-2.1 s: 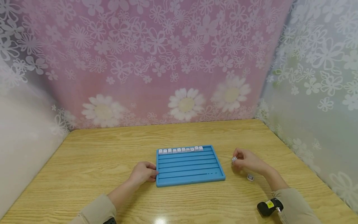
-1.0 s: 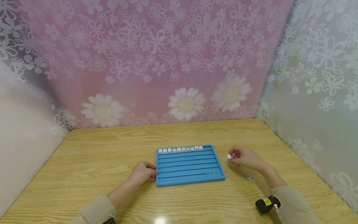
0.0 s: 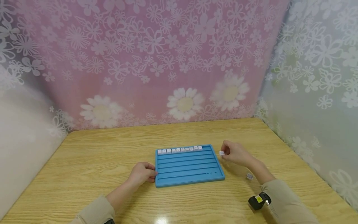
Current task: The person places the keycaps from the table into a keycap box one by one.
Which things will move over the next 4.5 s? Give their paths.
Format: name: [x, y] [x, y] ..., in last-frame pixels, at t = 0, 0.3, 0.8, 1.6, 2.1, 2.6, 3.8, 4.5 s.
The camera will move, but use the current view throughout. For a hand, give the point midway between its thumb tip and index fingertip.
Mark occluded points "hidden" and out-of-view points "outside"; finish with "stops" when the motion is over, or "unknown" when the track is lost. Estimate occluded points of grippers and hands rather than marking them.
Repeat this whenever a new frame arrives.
small white keycap: [222, 153] [219, 150] [211, 145] [209, 153] [210, 152] [209, 147] [205, 148] [204, 148]
right hand: [225, 154] [223, 152] [215, 147] [214, 154] [215, 152] [213, 147] [207, 149] [207, 149]

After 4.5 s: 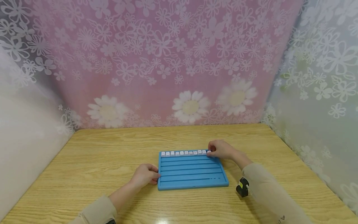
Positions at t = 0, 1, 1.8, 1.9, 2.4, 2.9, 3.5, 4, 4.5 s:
small white keycap: [254, 185] [254, 185] [254, 185] [254, 185] [254, 185] [254, 185] [255, 184] [253, 181] [245, 170]
right hand: [212, 153] [211, 151] [211, 151] [211, 150] [226, 147] [248, 162] [253, 183] [252, 183] [244, 170]

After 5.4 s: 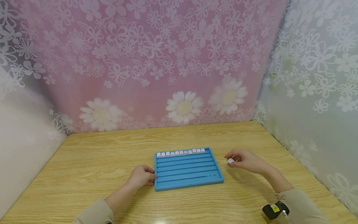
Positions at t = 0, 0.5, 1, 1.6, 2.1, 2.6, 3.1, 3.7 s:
small white keycap: [230, 161] [229, 160] [226, 161] [223, 151] [214, 145] [210, 146] [208, 149] [207, 150]
right hand: [230, 161] [229, 160] [227, 161] [224, 152] [217, 146] [213, 147] [211, 148] [210, 150]

